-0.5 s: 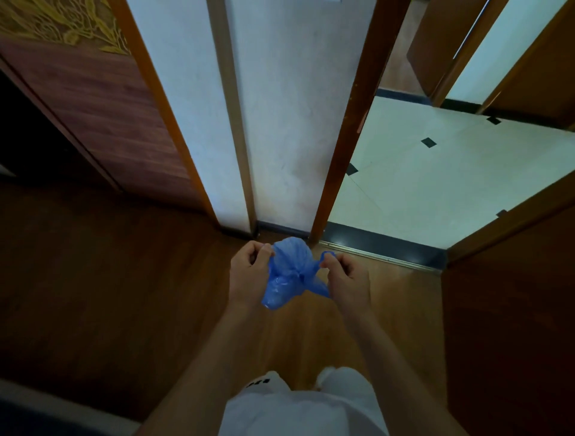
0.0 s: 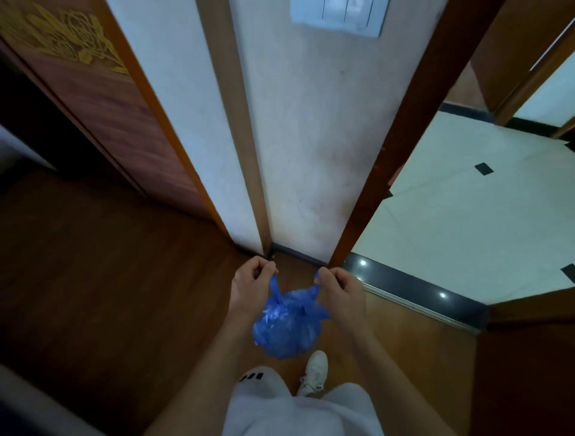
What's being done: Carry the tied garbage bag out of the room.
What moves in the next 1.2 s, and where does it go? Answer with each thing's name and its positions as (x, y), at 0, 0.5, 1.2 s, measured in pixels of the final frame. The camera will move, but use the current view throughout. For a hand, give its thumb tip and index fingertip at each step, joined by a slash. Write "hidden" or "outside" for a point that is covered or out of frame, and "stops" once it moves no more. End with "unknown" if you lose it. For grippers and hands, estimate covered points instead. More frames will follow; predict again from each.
blue plastic garbage bag: (289, 322) (292, 255) (288, 268)
left hand: (271, 265)/(275, 276) (272, 236)/(274, 240) (276, 257)/(277, 261)
right hand: (322, 271)/(314, 284) (320, 234)/(314, 242) (306, 253)/(304, 260)

